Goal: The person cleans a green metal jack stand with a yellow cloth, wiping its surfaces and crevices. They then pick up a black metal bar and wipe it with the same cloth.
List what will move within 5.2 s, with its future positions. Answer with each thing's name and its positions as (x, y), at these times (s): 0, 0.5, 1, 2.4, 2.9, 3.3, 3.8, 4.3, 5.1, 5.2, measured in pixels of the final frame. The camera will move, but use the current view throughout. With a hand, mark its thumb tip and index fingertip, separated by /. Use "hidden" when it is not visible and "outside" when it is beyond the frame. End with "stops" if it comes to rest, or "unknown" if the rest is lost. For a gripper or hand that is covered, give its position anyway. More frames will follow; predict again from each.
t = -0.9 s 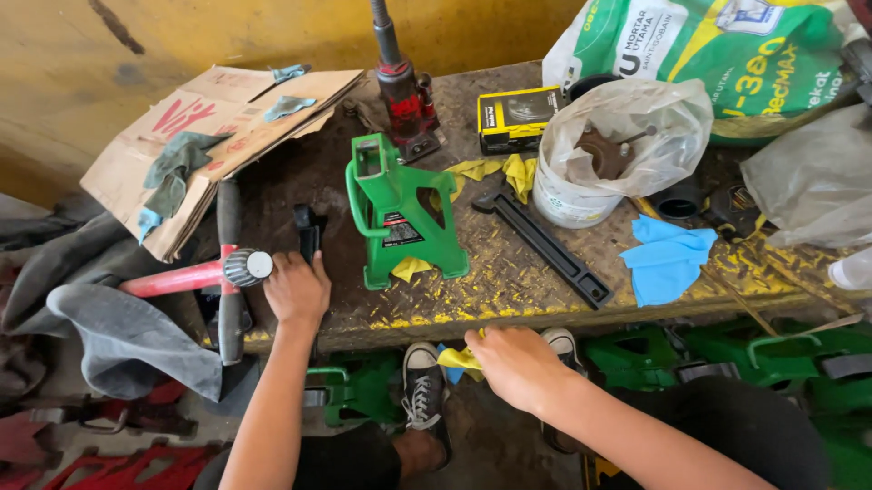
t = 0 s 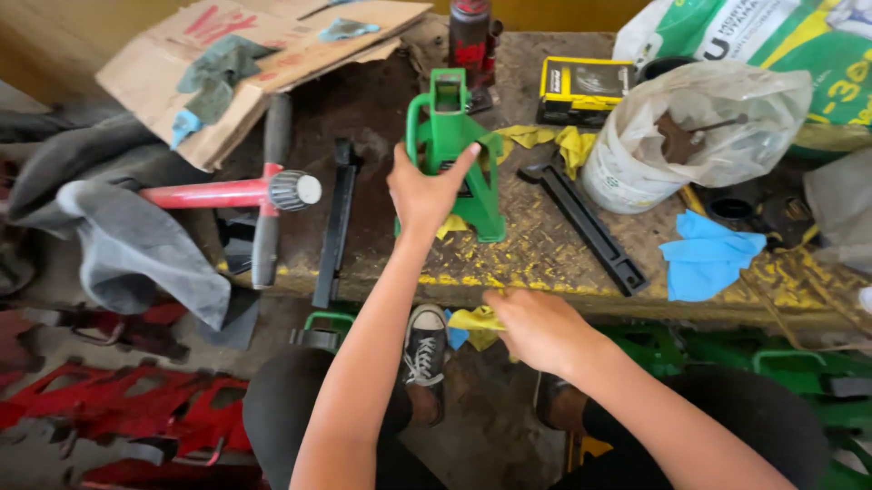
green metal jack stand: (451, 161) (446, 157) (407, 188) (510, 329) (494, 289) (490, 291) (504, 303) (515, 305) (519, 305) (511, 307)
yellow cloth: (476, 321) (479, 284) hidden (527, 220) (522, 187) (541, 163) (423, 348) (413, 328) (399, 388) (407, 360)
left hand: (475, 152)/(421, 142) (455, 144)/(420, 130) (267, 199)/(346, 188) (442, 279)/(486, 283) (450, 289)/(477, 285) (407, 292)/(478, 275) (426, 305)/(458, 288) (437, 307)/(459, 283) (498, 295)/(499, 277) (504, 293)/(503, 279)
right hand: (509, 330)/(497, 304) (508, 302)/(500, 271) (504, 298)/(500, 280) (513, 225)/(512, 215) (516, 167)/(514, 178) (544, 139)/(538, 141) (443, 363)/(424, 318) (424, 362)/(418, 311) (413, 387)/(401, 378) (431, 363)/(411, 351)

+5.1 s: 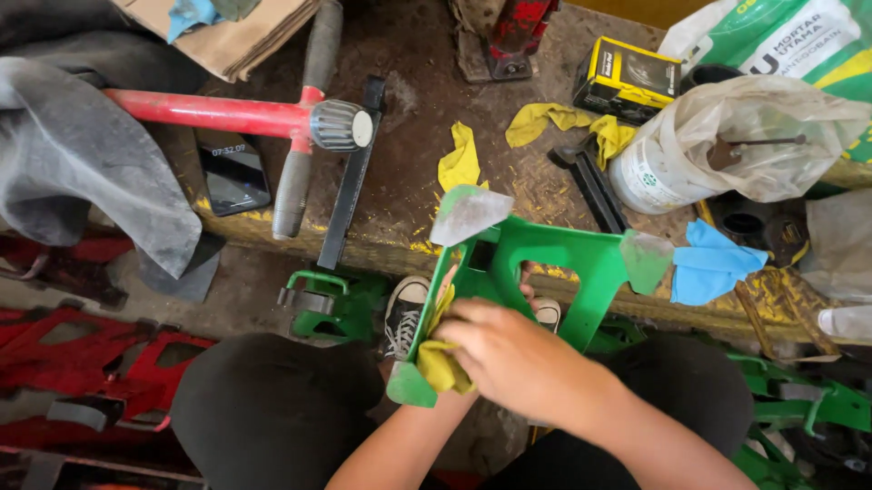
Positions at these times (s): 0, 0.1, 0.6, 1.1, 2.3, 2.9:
green metal jack stand: (515, 283) (508, 284) (503, 293) (487, 286) (524, 294) (543, 301)
yellow cloth: (441, 354) (447, 325) (439, 374) (482, 332) (480, 312) hidden
left hand: (526, 269)/(522, 251) (535, 268)/(527, 253) (523, 277)/(493, 279) (493, 288)/(514, 268) (464, 267)/(493, 263) (467, 269)/(486, 272)
right hand: (460, 354)/(442, 343) (475, 331)/(451, 315) (460, 386)/(433, 362) (506, 354)/(498, 338) (501, 315)/(494, 305) (494, 322)/(480, 299)

